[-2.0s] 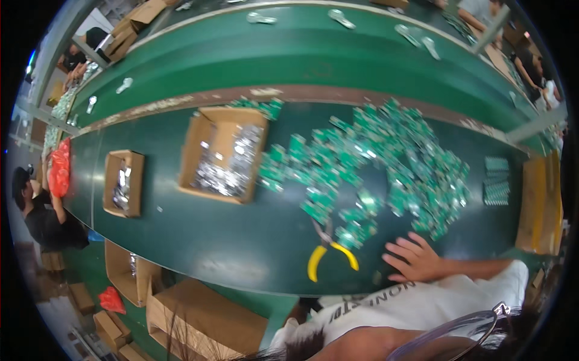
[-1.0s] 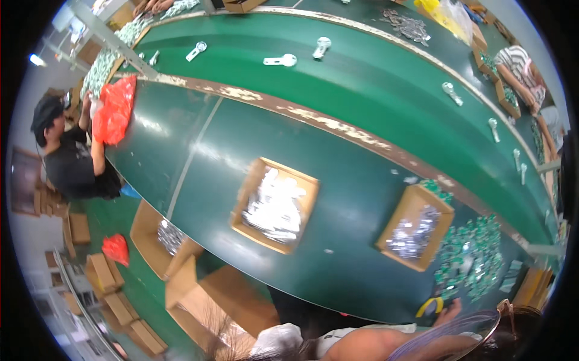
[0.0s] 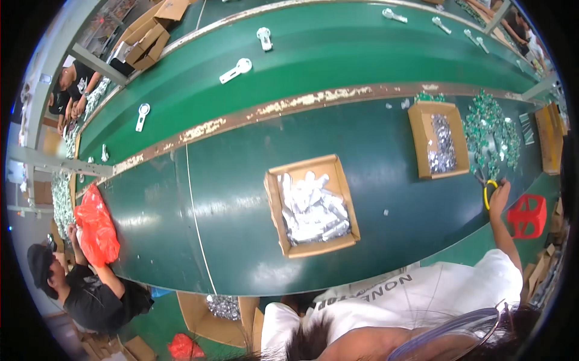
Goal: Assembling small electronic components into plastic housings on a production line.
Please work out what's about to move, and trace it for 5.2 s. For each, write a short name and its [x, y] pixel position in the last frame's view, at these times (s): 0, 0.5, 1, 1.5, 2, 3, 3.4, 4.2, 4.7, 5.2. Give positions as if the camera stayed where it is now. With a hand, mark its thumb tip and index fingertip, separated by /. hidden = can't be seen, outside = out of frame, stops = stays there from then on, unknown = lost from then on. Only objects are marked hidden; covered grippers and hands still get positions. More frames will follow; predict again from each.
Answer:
white mini fan housing: [142, 116] [142, 116] [142, 116] [142, 116] [142, 116] [142, 116] [142, 116] [142, 116] [142, 116] [208, 87]
silver oval plate: hidden hidden hidden [283, 195] [267, 190] [287, 196] [289, 198] [307, 207] [281, 206] [227, 187]
left hand: [290, 277]/[279, 263] [279, 308]/[282, 308] [300, 204]/[302, 197] [287, 192]/[287, 183] [265, 184]/[265, 169] [284, 197]/[280, 189] [290, 204]/[286, 198] [303, 207]/[301, 204] [278, 208]/[275, 206] [224, 186]/[224, 186]
right hand: [501, 187]/[502, 180] [499, 178]/[501, 169] [325, 205]/[324, 200] [295, 193]/[295, 190] [311, 199]/[307, 195] [314, 189]/[316, 184] [311, 196]/[307, 189] [308, 204]/[304, 193] [282, 135]/[280, 130] [199, 76]/[216, 60]

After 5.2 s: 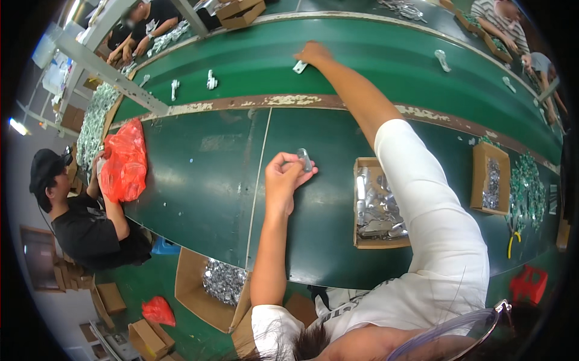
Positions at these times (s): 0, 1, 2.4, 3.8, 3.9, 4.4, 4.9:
white mini fan housing: [303, 63] [384, 196] [423, 191] [390, 211] stops
silver oval plate: [305, 161] hidden [375, 208] hidden hidden hidden hidden
left hand: [303, 159]/[302, 159] [362, 202]/[365, 200] [368, 207]/[371, 204] [365, 215]/[373, 216] [365, 215]/[374, 215] [378, 221]/[377, 216] [382, 221]/[381, 210]
right hand: [294, 51]/[312, 43] [371, 191]/[360, 167] [407, 168]/[394, 146] [378, 207]/[368, 180] [378, 204]/[369, 179] [376, 202]/[368, 179] [376, 194]/[376, 179]

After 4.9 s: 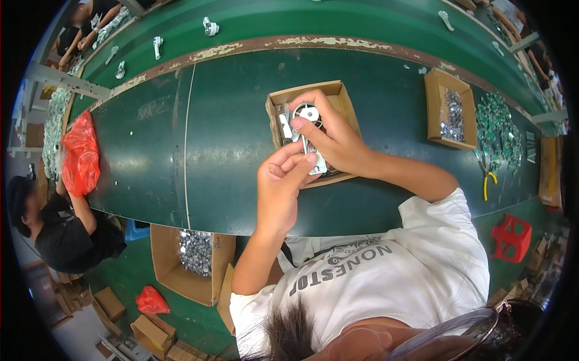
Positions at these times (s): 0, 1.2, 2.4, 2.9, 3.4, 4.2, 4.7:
white mini fan housing: [310, 137] [400, 119] outside outside stops
cardboard box of small silver pieces: [451, 109] [451, 109] [451, 109] [451, 109] [451, 109] [423, 98] [415, 97]
handful of green circuit boards: hidden hidden [451, 57] [451, 57] [447, 52] [464, 80] [477, 101]
left hand: [310, 155]/[310, 144] [312, 135]/[287, 101] [248, 97]/[250, 91] [230, 107]/[234, 99] [325, 85]/[326, 80] [398, 139]/[410, 127] [385, 135]/[403, 117]
right hand: [295, 124]/[295, 109] [306, 120]/[310, 101] outside [438, 28]/[451, 32] [441, 60]/[444, 47] [455, 98]/[456, 81] [450, 43]/[453, 40]

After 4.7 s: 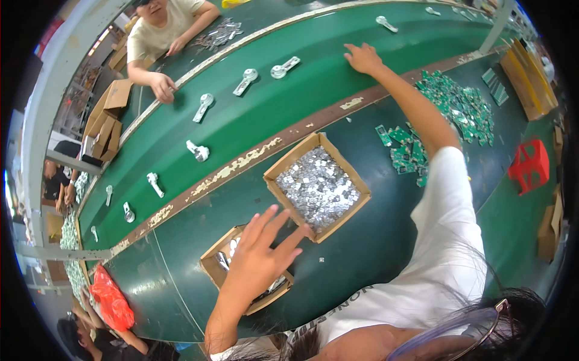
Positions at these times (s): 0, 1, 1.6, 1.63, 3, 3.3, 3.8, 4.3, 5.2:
white mini fan housing: [197, 151] [196, 143] hidden hidden [252, 212] stops
white mini fan housing: [155, 184] [166, 165] [194, 288] stops
white mini fan housing: [128, 212] [128, 212] [128, 212] [128, 212] [128, 212] [246, 288] [244, 291] [236, 293] hidden
left hand: [294, 251]/[300, 229] [178, 167]/[166, 170] [161, 228]/[136, 218] [153, 217]/[130, 207] [215, 293]/[199, 288] [219, 295]/[212, 290] [254, 314]/[249, 311] [250, 314]/[243, 312] [228, 275]/[226, 261]
right hand: [350, 57]/[352, 51] [202, 154]/[204, 134] [220, 229]/[214, 213] [221, 241]/[214, 226] [251, 275]/[250, 270] [248, 266]/[244, 260] [264, 274]/[259, 270] [262, 278]/[258, 274] [235, 263]/[229, 257]

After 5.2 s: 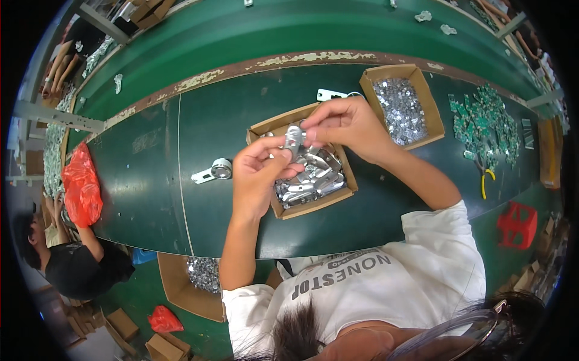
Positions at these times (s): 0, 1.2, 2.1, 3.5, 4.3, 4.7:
white mini fan housing: hidden [240, 201] [240, 201] [240, 201] [274, 215] [271, 217]
silver oval plate: [292, 143] [290, 151] [293, 144] [222, 225] hidden hidden
left hand: [289, 154]/[289, 137] [290, 157]/[288, 150] [296, 159]/[294, 150] [220, 226]/[222, 221] [275, 215]/[280, 208] [272, 221]/[279, 213]
right hand: [313, 137]/[305, 129] [306, 152]/[299, 143] [304, 148]/[304, 143] [268, 188]/[250, 180] [290, 206]/[258, 217] [280, 210]/[259, 218]

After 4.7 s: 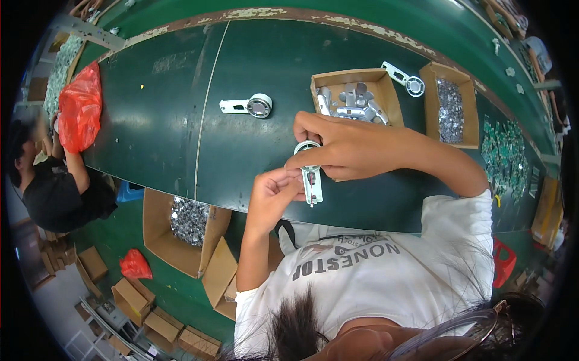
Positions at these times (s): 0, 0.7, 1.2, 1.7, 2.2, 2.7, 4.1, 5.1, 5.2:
white mini fan housing: [246, 106] [246, 106] [246, 106] [246, 106] [246, 106] [246, 106] [246, 106] [274, 98] [270, 102]
white mini fan housing: [310, 172] [316, 176] [320, 175] [323, 174] [326, 173] [323, 164] outside outside outside
left hand: [301, 179]/[308, 172] [315, 189]/[315, 180] [310, 182]/[318, 181] [307, 177]/[318, 180] [313, 181]/[322, 181] [326, 183]/[327, 173] [236, 129]/[226, 100] [287, 113]/[279, 115] [282, 117]/[273, 120]
right hand: [322, 167]/[297, 170] [325, 170]/[292, 161] [321, 164]/[296, 154] unknown

